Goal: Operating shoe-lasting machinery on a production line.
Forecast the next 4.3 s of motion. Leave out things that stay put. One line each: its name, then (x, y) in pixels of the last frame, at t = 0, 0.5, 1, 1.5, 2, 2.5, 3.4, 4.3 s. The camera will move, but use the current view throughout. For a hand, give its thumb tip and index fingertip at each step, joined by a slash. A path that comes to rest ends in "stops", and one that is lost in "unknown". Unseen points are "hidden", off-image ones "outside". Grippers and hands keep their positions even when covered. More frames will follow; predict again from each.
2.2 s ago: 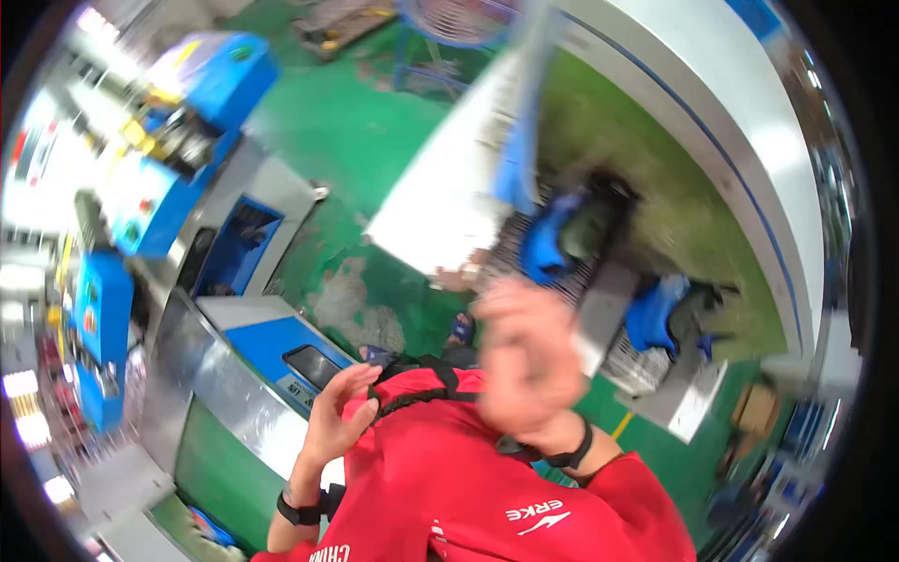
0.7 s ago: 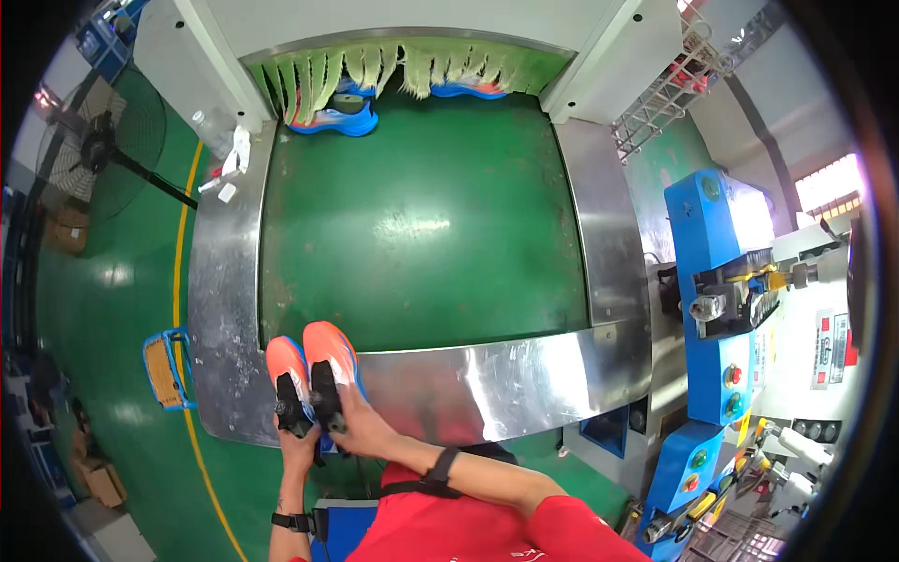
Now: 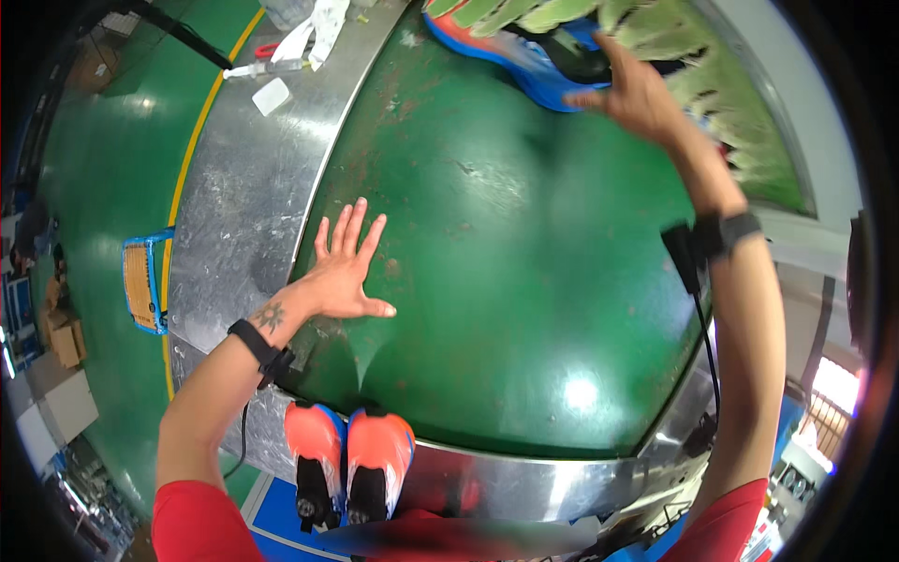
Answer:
orange and blue running shoe: (527, 56) (529, 384) outside outside outside outside outside outside
orange and blue running shoe: hidden hidden outside outside outside outside outside (575, 531)
left hand: (388, 309)/(378, 212) (391, 308)/(372, 216) outside/(641, 540) outside outside outside outside (588, 542)/(589, 523)
right hand: (566, 99)/(600, 44) (522, 420)/(539, 401) outside outside outside outside outside outside

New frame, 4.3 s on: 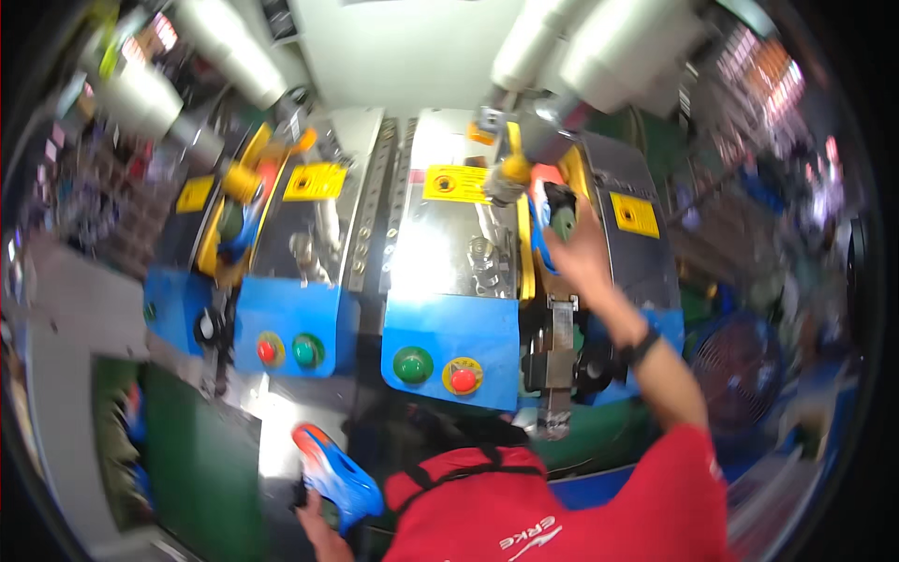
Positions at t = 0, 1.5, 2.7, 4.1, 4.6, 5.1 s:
orange and blue running shoe: (334, 478) (277, 550) outside stops
left hand: (310, 489)/(305, 478) outside outside outside outside outside
right hand: (539, 234)/(572, 203) outside/(287, 535) outside outside outside outside

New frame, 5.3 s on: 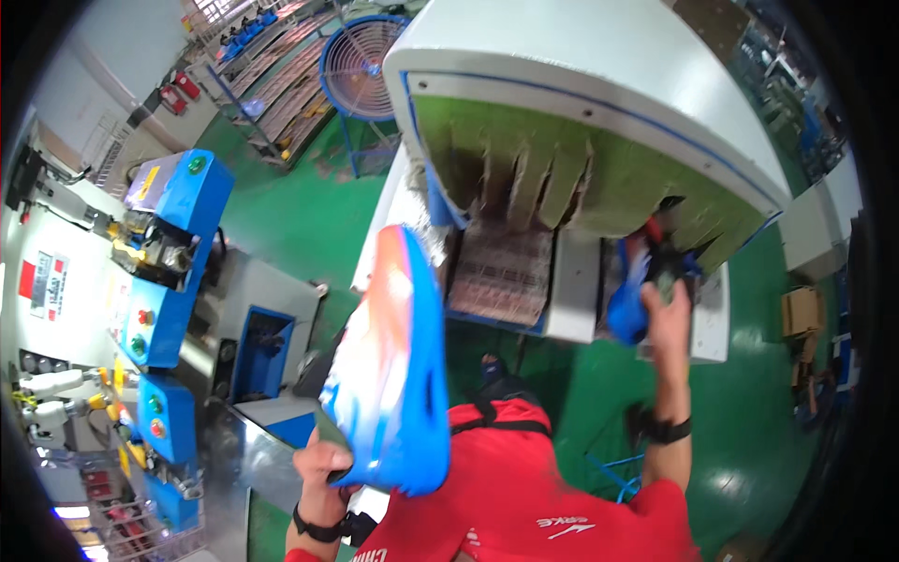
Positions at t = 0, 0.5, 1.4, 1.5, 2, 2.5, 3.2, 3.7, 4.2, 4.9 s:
orange and blue running shoe: (386, 368) (380, 374) (525, 231) (521, 216) (521, 216) (521, 216) (521, 216) (521, 216) hidden hidden
orange and blue running shoe: (642, 281) (648, 239) (648, 239) (648, 239) hidden hidden hidden hidden hidden hidden
orange and blue running shoe: (392, 555) (392, 555) (392, 555) (392, 555) (392, 555) (392, 554) (316, 513) (314, 485) (704, 58) hidden
left hand: (338, 457)/(352, 400) (356, 463)/(360, 390) (519, 257)/(500, 207) (489, 322)/(478, 274) (423, 538)/(432, 548) (402, 552)/(394, 552) (268, 536)/(242, 489) (213, 459)/(245, 442) (633, 494)/(692, 412) (358, 486)/(343, 489)
right hand: (645, 294)/(668, 268) (431, 427)/(405, 364) (704, 534)/(719, 538) (705, 517)/(712, 523) outside outside (323, 480)/(322, 498) (347, 485)/(325, 398) (689, 107)/(749, 81) (359, 461)/(338, 462)

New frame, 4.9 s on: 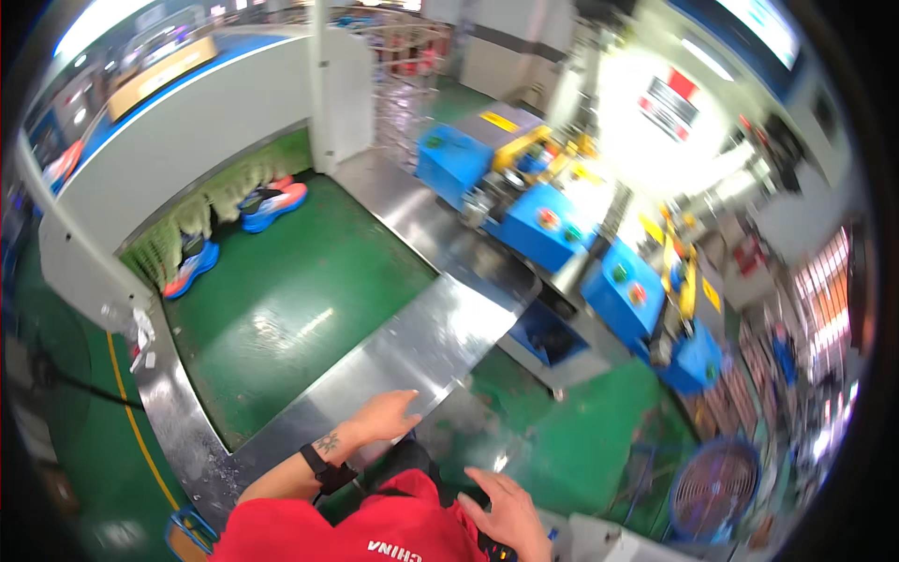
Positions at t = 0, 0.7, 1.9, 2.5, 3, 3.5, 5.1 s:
orange and blue running shoe: (274, 205) (250, 210) (582, 251) (582, 218) (538, 137) (532, 161) (557, 148)
orange and blue running shoe: hidden hidden (572, 150) (538, 159) (423, 161) (437, 288) (468, 298)
left hand: (410, 421)/(408, 399) (286, 375)/(243, 362) (537, 270)/(520, 257) (538, 162)/(531, 154) (383, 186)/(381, 188) (420, 313)/(403, 311) (470, 310)/(454, 305)
right hand: (476, 492)/(481, 469) (283, 207)/(263, 186) (569, 301)/(563, 289) (588, 261)/(587, 261) (542, 149)/(542, 154) (530, 161)/(548, 168) (553, 278)/(554, 258)

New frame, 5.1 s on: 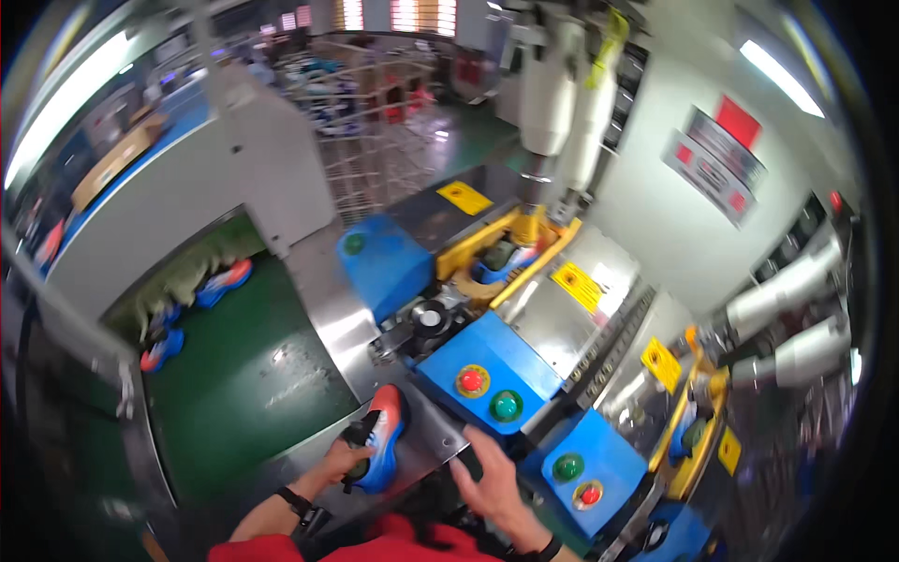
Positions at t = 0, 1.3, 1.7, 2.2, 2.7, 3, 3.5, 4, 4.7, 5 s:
orange and blue running shoe: (688, 431) (688, 431) (688, 431) (688, 431) (688, 414) (687, 412) (538, 508) (432, 523) (429, 500) (407, 529)
orange and blue running shoe: (378, 438) (251, 510) stops
orange and blue running shoe: (162, 350) (167, 358) (291, 447) (451, 507) (689, 550) (685, 559) (704, 425) (688, 413) (701, 419) hidden
left hand: (375, 454)/(371, 437) (203, 435)/(188, 426) (210, 429)/(196, 412) (422, 524)/(429, 474) (692, 429)/(687, 398) (703, 407)/(700, 394) (518, 549)/(502, 502) (423, 520)/(420, 510) (414, 496)/(416, 484) (388, 544)/(388, 541)
right hand: (457, 462)/(471, 432) (182, 369)/(184, 351) (282, 459)/(306, 443) (471, 554)/(489, 512) outside outside (715, 413)/(706, 414) (679, 418)/(697, 415) (537, 426)/(557, 398) (483, 509)/(482, 492)

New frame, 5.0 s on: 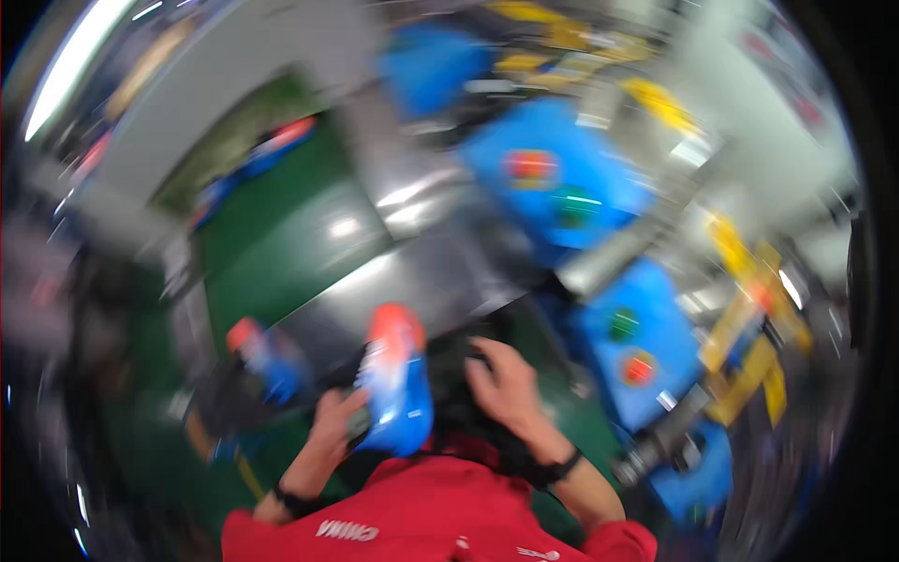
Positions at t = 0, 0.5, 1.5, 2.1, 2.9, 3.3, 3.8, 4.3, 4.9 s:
orange and blue running shoe: (392, 382) (321, 344) outside outside hidden hidden hidden hidden hidden
orange and blue running shoe: (267, 360) (267, 360) (297, 509) outside hidden hidden hidden hidden hidden
orange and blue running shoe: (278, 145) (278, 145) (278, 145) (278, 145) (278, 145) (275, 153) (270, 258) (259, 271) (477, 230)
left hand: (367, 397)/(371, 395) (312, 390)/(270, 375) (211, 490)/(260, 509) outside (231, 291)/(218, 281) (228, 305)/(216, 297) (213, 274)/(225, 275) (215, 306)/(241, 275) (538, 95)/(521, 71)
right hand: (477, 369)/(480, 347) (382, 385)/(398, 342) outside outside (266, 273)/(279, 252) (246, 158)/(238, 144) (213, 265)/(223, 234) (219, 334)/(255, 288) (448, 278)/(496, 237)

